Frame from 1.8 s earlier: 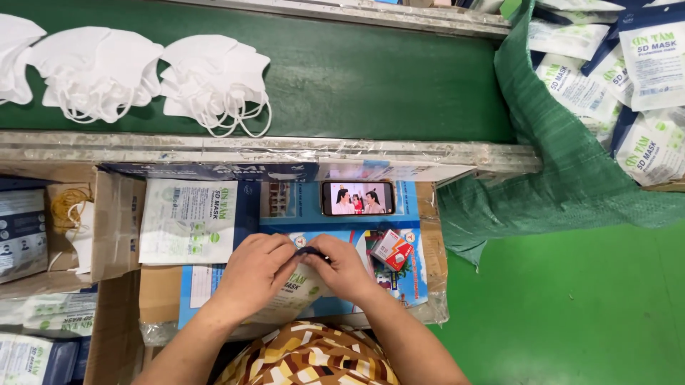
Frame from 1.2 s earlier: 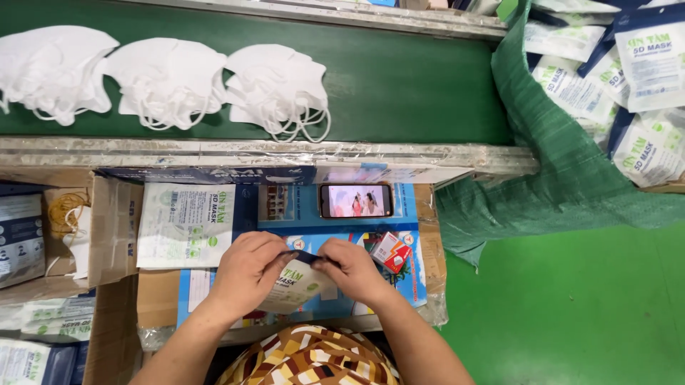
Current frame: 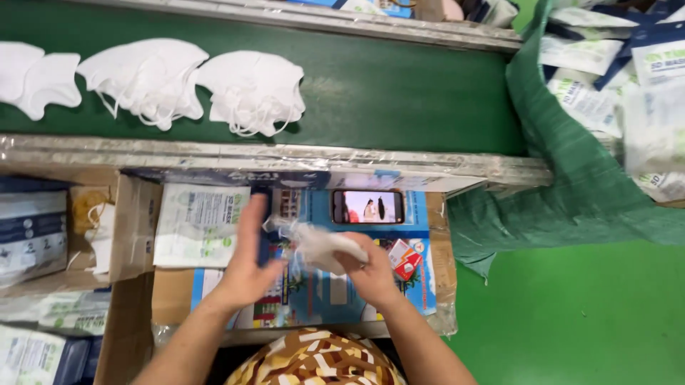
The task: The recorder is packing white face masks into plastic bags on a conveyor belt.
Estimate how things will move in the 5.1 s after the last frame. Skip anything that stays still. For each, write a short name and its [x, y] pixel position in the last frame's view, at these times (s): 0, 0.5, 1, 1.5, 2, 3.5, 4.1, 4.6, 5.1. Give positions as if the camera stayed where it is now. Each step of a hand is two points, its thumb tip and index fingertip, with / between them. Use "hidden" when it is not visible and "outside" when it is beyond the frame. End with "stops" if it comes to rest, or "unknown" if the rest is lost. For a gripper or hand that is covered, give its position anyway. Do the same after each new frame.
white and navy mask bag: [211, 226] [211, 226] [211, 226] [224, 217] [289, 281] [557, 125] hidden hidden [618, 120]
stack of white face masks: [326, 248] [310, 268] [392, 274] [291, 279] [311, 265] hidden hidden hidden hidden
stack of white face masks: [253, 90] [253, 90] [253, 90] [253, 90] [253, 90] [241, 96] [344, 178] [312, 271] [313, 263]
left hand: [284, 258]/[264, 202] [292, 262]/[311, 227] [254, 228]/[248, 208] [269, 243]/[262, 241] [290, 252]/[288, 239] [293, 143]/[249, 95] [340, 203]/[344, 181] [307, 281]/[311, 245] [293, 261]/[304, 223]
right hand: [335, 252]/[339, 230] [306, 281]/[312, 240] [370, 261]/[372, 263] [309, 282]/[309, 254] [304, 281]/[300, 267] [500, 223]/[496, 202] unknown

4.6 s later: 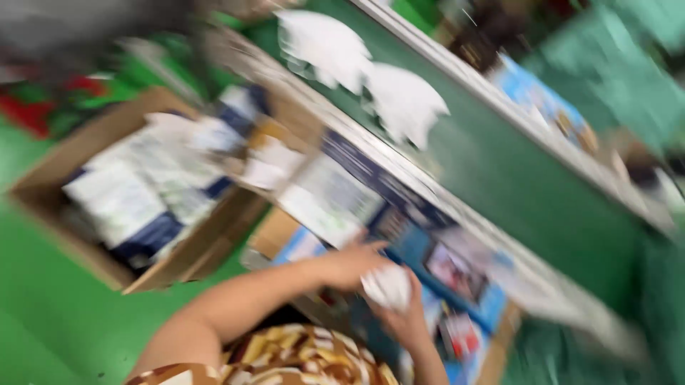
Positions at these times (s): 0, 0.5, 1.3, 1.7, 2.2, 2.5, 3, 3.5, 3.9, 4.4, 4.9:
white and navy mask bag: [334, 201] [334, 201] [334, 201] [334, 201] [371, 234] [385, 287] [413, 282] [422, 304] [443, 304] outside outside
stack of white face masks: [387, 287] [394, 281] [434, 281] [405, 280] [412, 273] [399, 275] hidden hidden hidden hidden hidden
stack of white face masks: [405, 102] [405, 102] [405, 102] [405, 102] [405, 102] [405, 102] [405, 102] [405, 102] [405, 102] [420, 106] [414, 258]
left hand: [373, 292]/[394, 265] [372, 268]/[403, 243] [356, 222]/[357, 209] [358, 217]/[356, 205] [381, 271]/[375, 266] [395, 255]/[398, 246] [393, 253]/[390, 251] [396, 282]/[397, 275] [407, 268]/[410, 255] [432, 140]/[440, 118] [405, 259]/[415, 205]
right hand: [377, 308]/[406, 272] [386, 287]/[402, 270] [436, 288]/[435, 277] [404, 305]/[402, 278] [399, 271]/[406, 267] [378, 293]/[382, 282] [386, 295]/[389, 280] [396, 288]/[395, 280] [435, 309]/[434, 298] [513, 321]/[509, 307] [422, 276]/[437, 258]

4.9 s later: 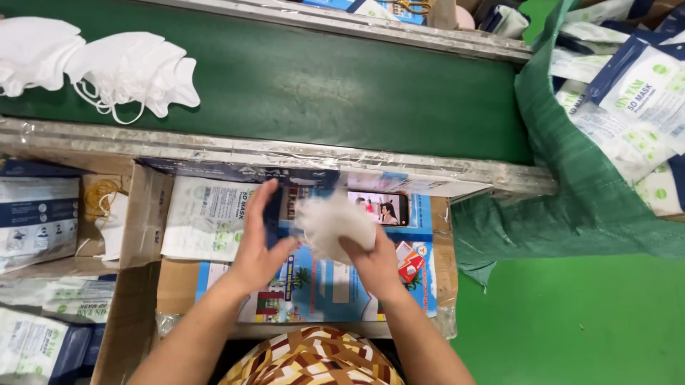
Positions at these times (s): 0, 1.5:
left hand: [306, 243]/[287, 189] [268, 228]/[264, 221]
right hand: [339, 244]/[346, 218] [344, 256]/[345, 235]

